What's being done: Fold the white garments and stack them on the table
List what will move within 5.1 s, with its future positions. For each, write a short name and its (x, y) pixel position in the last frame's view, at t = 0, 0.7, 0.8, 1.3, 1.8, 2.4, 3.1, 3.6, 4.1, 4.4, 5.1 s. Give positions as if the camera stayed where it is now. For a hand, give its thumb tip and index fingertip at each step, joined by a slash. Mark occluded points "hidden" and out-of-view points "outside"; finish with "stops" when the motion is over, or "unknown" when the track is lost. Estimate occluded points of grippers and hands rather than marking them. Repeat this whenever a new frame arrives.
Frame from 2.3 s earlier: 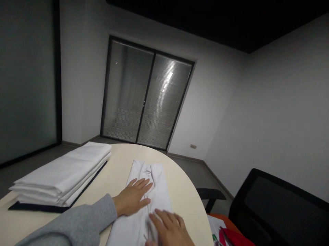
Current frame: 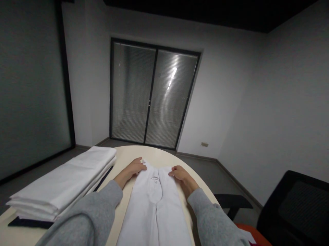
white shirt: (155, 208) outside outside outside outside outside outside outside outside outside outside
left hand: (147, 169)/(145, 158) (135, 205)/(148, 199) (129, 225)/(143, 221) (134, 232)/(139, 223) (153, 198)/(155, 187) (147, 190)/(151, 179) unknown
right hand: (168, 168)/(170, 168) (183, 208)/(176, 203) (182, 225)/(174, 219) (178, 230)/(172, 225) (153, 197)/(153, 184) (152, 184)/(152, 172) unknown

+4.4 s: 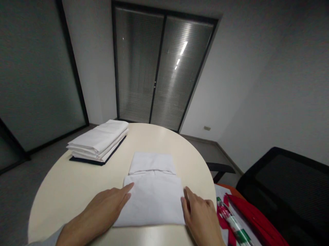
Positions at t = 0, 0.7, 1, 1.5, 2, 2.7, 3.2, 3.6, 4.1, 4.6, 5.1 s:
white shirt: (153, 190) (154, 185) (154, 179) (153, 178) (151, 191) (145, 200) (147, 199) (147, 199) (145, 195) (161, 182) (179, 156)
left hand: (128, 193)/(133, 185) (154, 213)/(163, 187) (160, 210)/(166, 187) (160, 202)/(165, 183) unknown
right hand: (185, 198)/(183, 189) (164, 185)/(158, 170) (153, 161)/(151, 150) (154, 156)/(153, 155) (170, 201)/(160, 189) (158, 210)/(152, 211) unknown

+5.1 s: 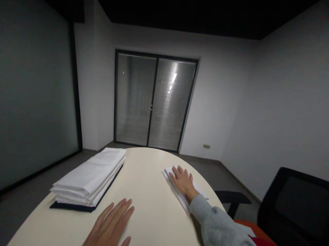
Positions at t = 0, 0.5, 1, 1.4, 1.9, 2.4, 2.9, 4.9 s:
white shirt: (182, 188) (192, 181) stops
white shirt: (93, 169) (94, 167) (89, 159) (129, 200) outside (152, 223) (150, 230) outside
left hand: (122, 229)/(133, 211) (99, 180)/(99, 165) (91, 159)/(96, 155) (119, 168)/(121, 164) outside (137, 167)/(141, 159) (143, 203)/(149, 197) outside
right hand: (171, 174)/(175, 167) (166, 169)/(168, 161) (148, 192)/(150, 176) (170, 182)/(168, 168) (183, 212)/(182, 200) (185, 213)/(181, 200) (182, 225)/(182, 203) outside

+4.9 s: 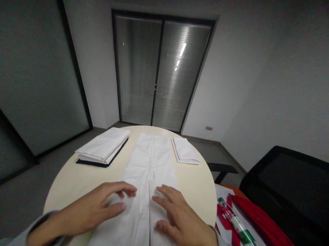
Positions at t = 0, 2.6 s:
white shirt: (147, 188) (163, 161)
left hand: (119, 209)/(128, 191) (182, 127)/(183, 121)
right hand: (157, 230)/(152, 201) (161, 188)/(159, 186)

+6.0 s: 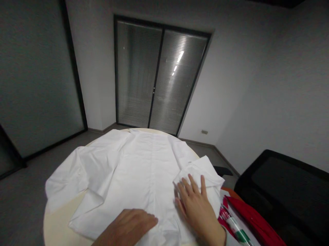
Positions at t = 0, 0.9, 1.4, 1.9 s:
left hand: outside/(156, 230) (146, 243)/(158, 229) (147, 237)/(155, 226) unknown
right hand: (179, 199)/(176, 186) (200, 168)/(198, 168) (148, 130)/(146, 118) (196, 212)/(193, 193)

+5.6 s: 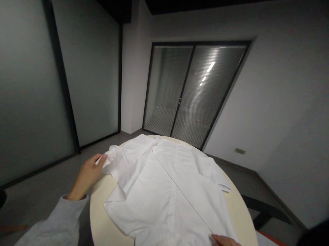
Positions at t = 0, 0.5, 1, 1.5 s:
white shirt: (164, 191) (173, 201) (171, 193) (167, 187)
left hand: (106, 156)/(107, 160) (206, 131)/(205, 135) (133, 214)/(139, 195) (139, 171)/(137, 168)

